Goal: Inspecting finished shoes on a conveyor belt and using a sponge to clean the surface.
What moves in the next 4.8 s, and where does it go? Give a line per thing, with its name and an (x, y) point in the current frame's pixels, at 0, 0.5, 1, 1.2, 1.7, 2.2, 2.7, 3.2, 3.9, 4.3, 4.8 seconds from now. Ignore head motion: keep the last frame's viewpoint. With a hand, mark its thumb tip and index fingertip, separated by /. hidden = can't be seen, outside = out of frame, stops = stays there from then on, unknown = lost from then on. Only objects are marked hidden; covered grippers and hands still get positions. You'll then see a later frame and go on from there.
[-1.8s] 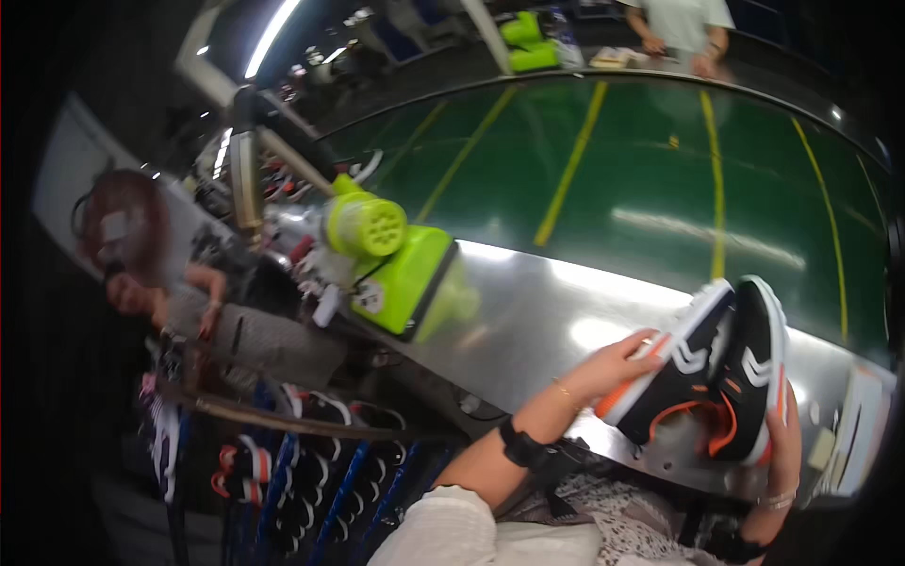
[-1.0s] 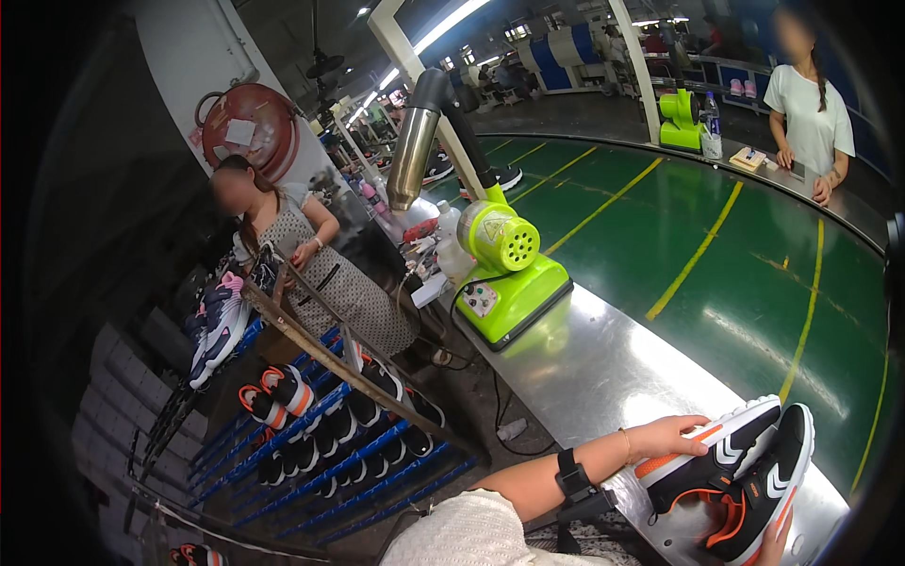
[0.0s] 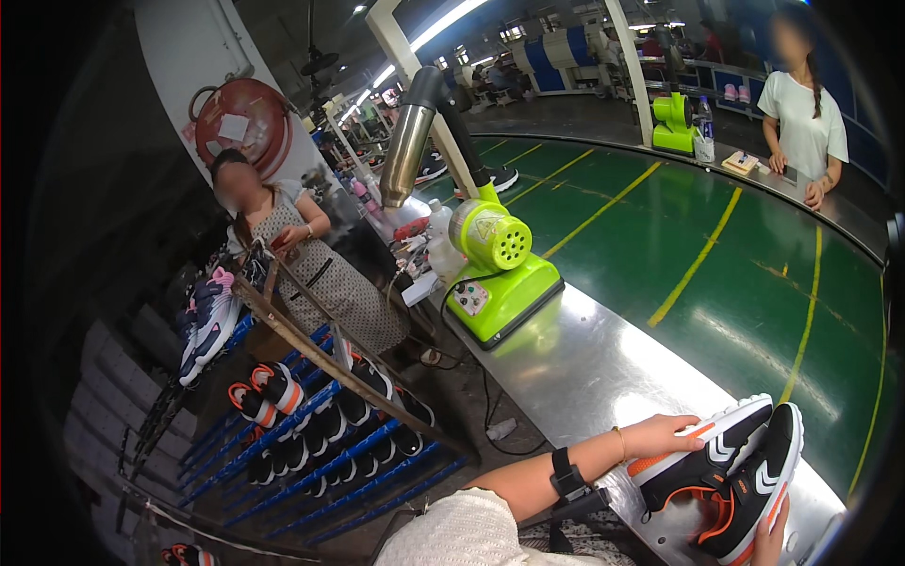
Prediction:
black and orange sneaker: (699, 451) (698, 453) (692, 448) (708, 446) (747, 451) (755, 461) (751, 462) (745, 465) (722, 399) (449, 283) (414, 266)
black and orange sneaker: hidden hidden hidden (774, 506) (770, 500) (767, 497) (766, 496) (760, 498) stops
left hand: (702, 448)/(697, 421) (701, 439)/(702, 418) (692, 422)/(708, 426) (692, 419)/(718, 438) (717, 428)/(739, 441) (721, 439)/(743, 451) (720, 439)/(741, 452) (713, 438)/(733, 451) (672, 420)/(691, 395) (430, 286)/(444, 265) (393, 262)/(406, 251)

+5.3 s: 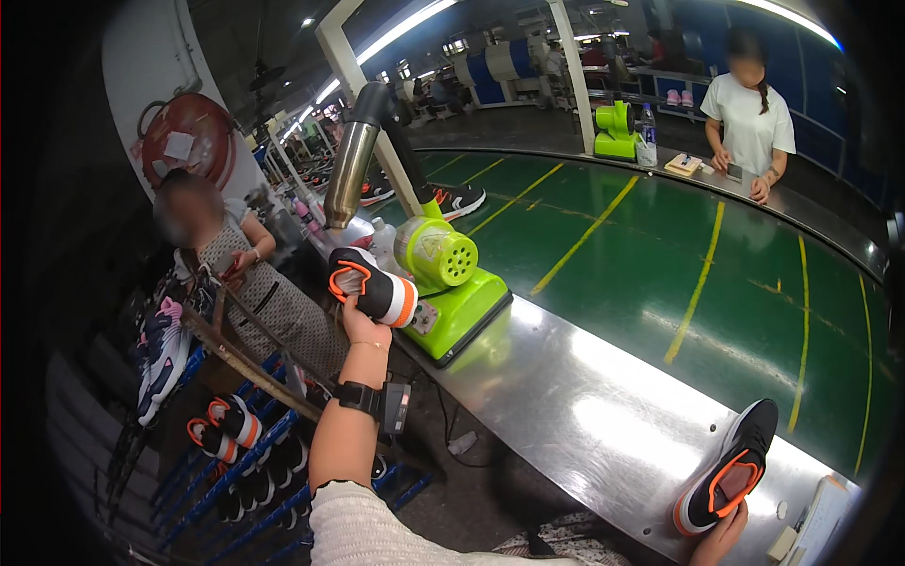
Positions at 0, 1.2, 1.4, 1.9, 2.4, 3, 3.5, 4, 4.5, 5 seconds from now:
black and orange sneaker: (372, 287) (719, 426) (718, 429) (798, 439) (802, 423) (817, 395) hidden hidden hidden hidden
black and orange sneaker: (727, 468) (786, 431) (775, 435) (750, 459) (767, 431) (854, 400) hidden hidden hidden hidden
left hand: (355, 290)/(361, 278) (683, 365)/(687, 367) (686, 364)/(690, 364) (697, 394)/(702, 394) (704, 396)/(714, 389) (689, 398)/(692, 390) (699, 404)/(701, 401) (686, 422)/(689, 416) (678, 428)/(685, 426) (677, 426)/(683, 423)
right hand: (732, 508)/(740, 497) (715, 503)/(740, 477) (676, 501)/(708, 473) (778, 530)/(780, 497) (769, 510)/(755, 483) (761, 446)/(784, 417) (771, 425)/(784, 408) (691, 414)/(684, 413) (684, 430)/(682, 425) (687, 430)/(685, 427)

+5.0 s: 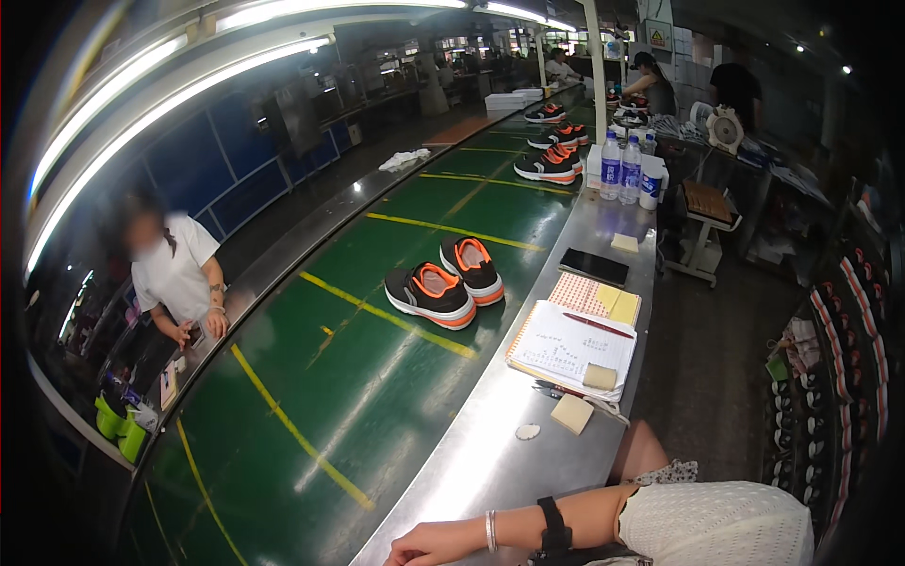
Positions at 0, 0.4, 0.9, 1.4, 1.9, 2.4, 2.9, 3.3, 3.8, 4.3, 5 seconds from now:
right hand: outside outside outside/(406, 564) outside/(403, 564) outside/(402, 560) outside/(400, 560) (398, 563)/(401, 559) (399, 561)/(396, 559) (403, 557)/(400, 560) (397, 552)/(391, 555) (396, 546)/(390, 553)

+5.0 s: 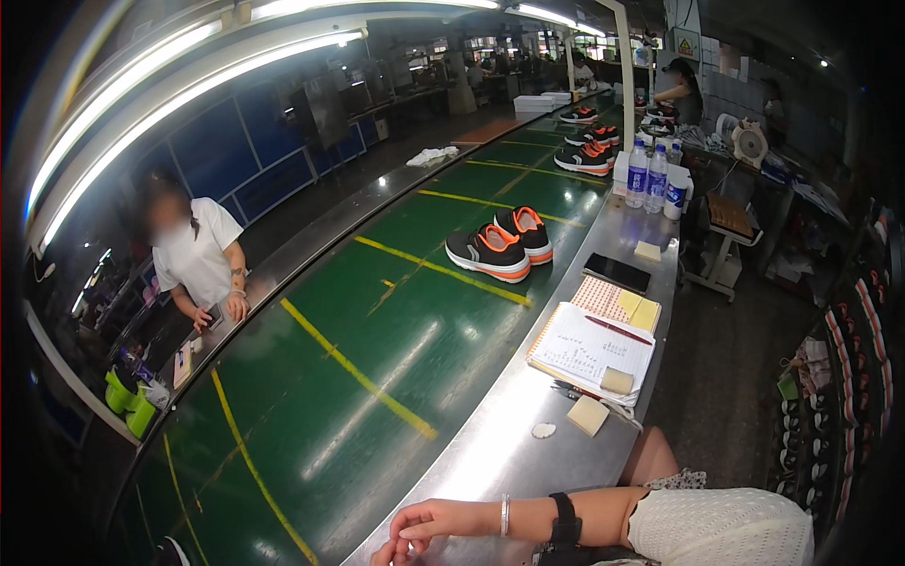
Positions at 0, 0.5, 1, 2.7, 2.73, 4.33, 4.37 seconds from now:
left hand: (398, 550)/(397, 544) (417, 558)/(415, 541) (431, 559)/(430, 550) stops

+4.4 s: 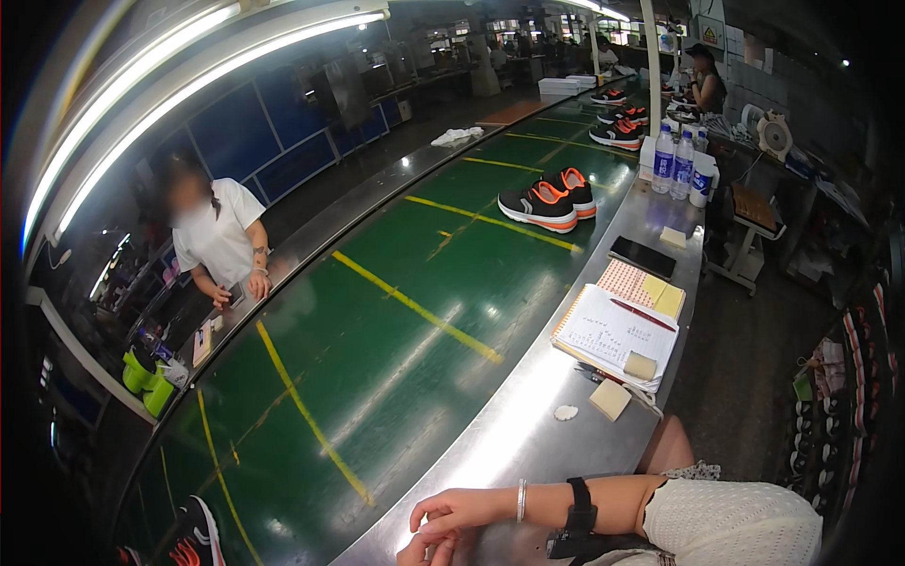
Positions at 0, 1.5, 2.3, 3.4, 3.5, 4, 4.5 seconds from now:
left hand: (449, 541)/(446, 535) (451, 540)/(445, 532) (449, 540)/(447, 534) (428, 537)/(432, 526) stops

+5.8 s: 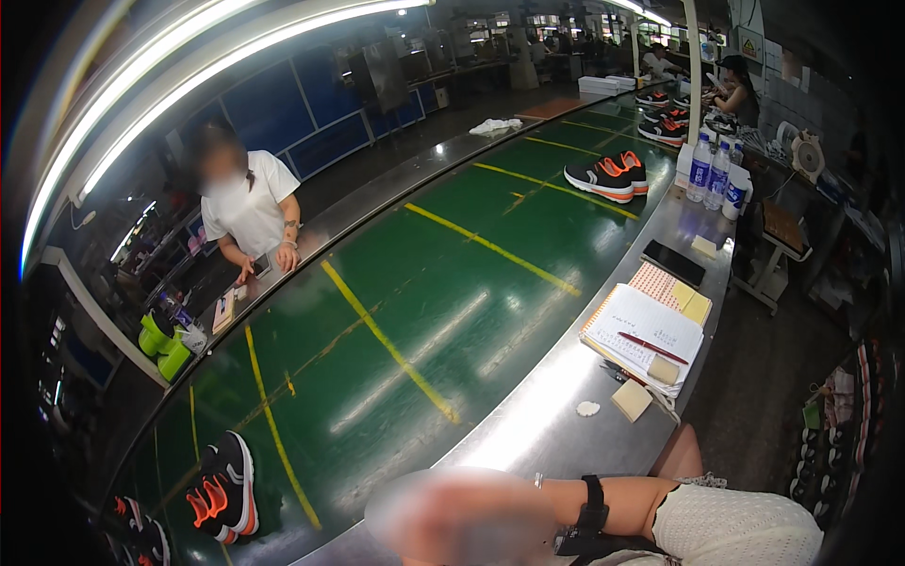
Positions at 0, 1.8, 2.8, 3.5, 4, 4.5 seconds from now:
left hand: (436, 516)/(440, 515) (459, 520)/(449, 509) unknown

